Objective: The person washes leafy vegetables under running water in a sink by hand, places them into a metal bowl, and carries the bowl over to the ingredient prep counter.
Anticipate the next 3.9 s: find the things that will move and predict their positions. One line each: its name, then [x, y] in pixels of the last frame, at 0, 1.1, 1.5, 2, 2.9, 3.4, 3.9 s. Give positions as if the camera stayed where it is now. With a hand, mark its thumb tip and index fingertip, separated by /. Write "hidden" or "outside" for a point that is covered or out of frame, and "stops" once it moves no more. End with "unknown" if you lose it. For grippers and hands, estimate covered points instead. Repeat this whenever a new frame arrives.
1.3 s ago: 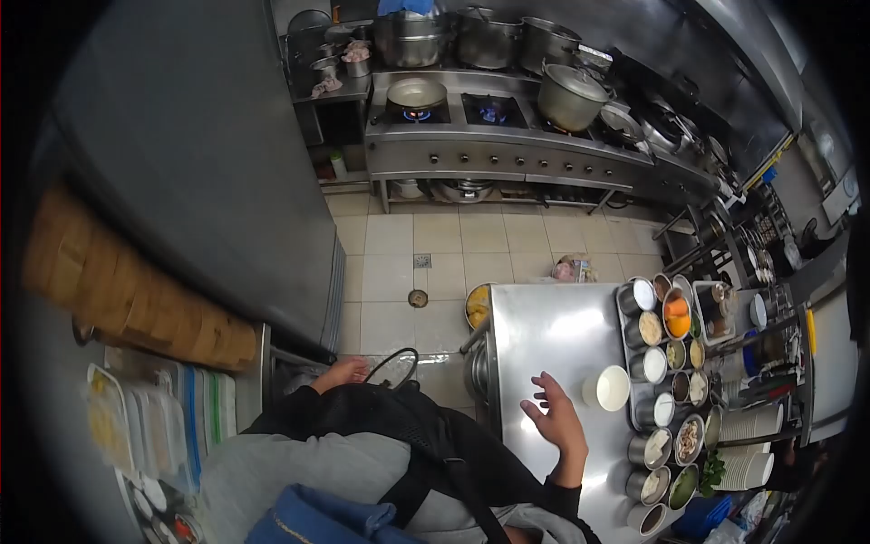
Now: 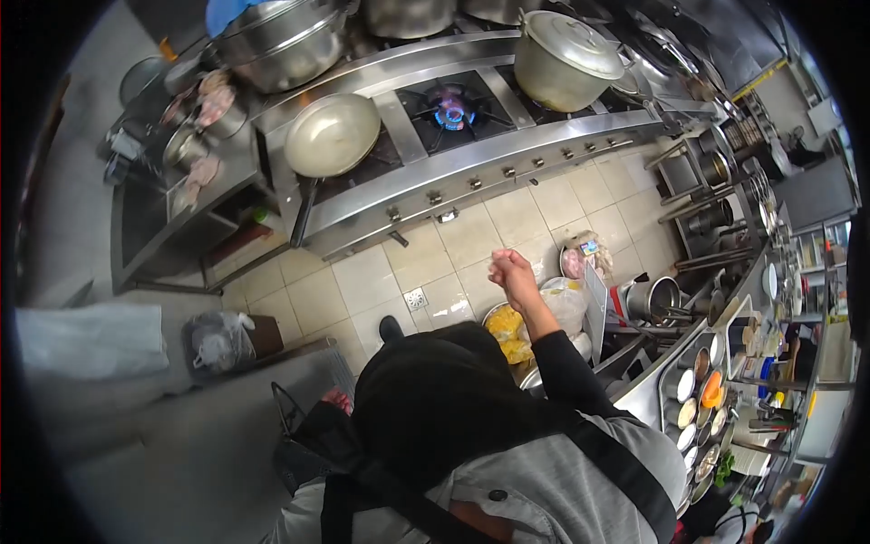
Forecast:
left hand: [333, 384]/[338, 383] [390, 404]/[394, 407] [396, 409]/[398, 413] [399, 416]/[394, 412] [199, 169]/[186, 170] [190, 207]/[177, 199] [138, 163]/[142, 163]
right hand: [497, 254]/[495, 257] [474, 194]/[469, 193] [475, 186]/[471, 182] [473, 190]/[474, 183] [445, 237]/[449, 240] [223, 183]/[224, 176] [181, 173]/[190, 166]

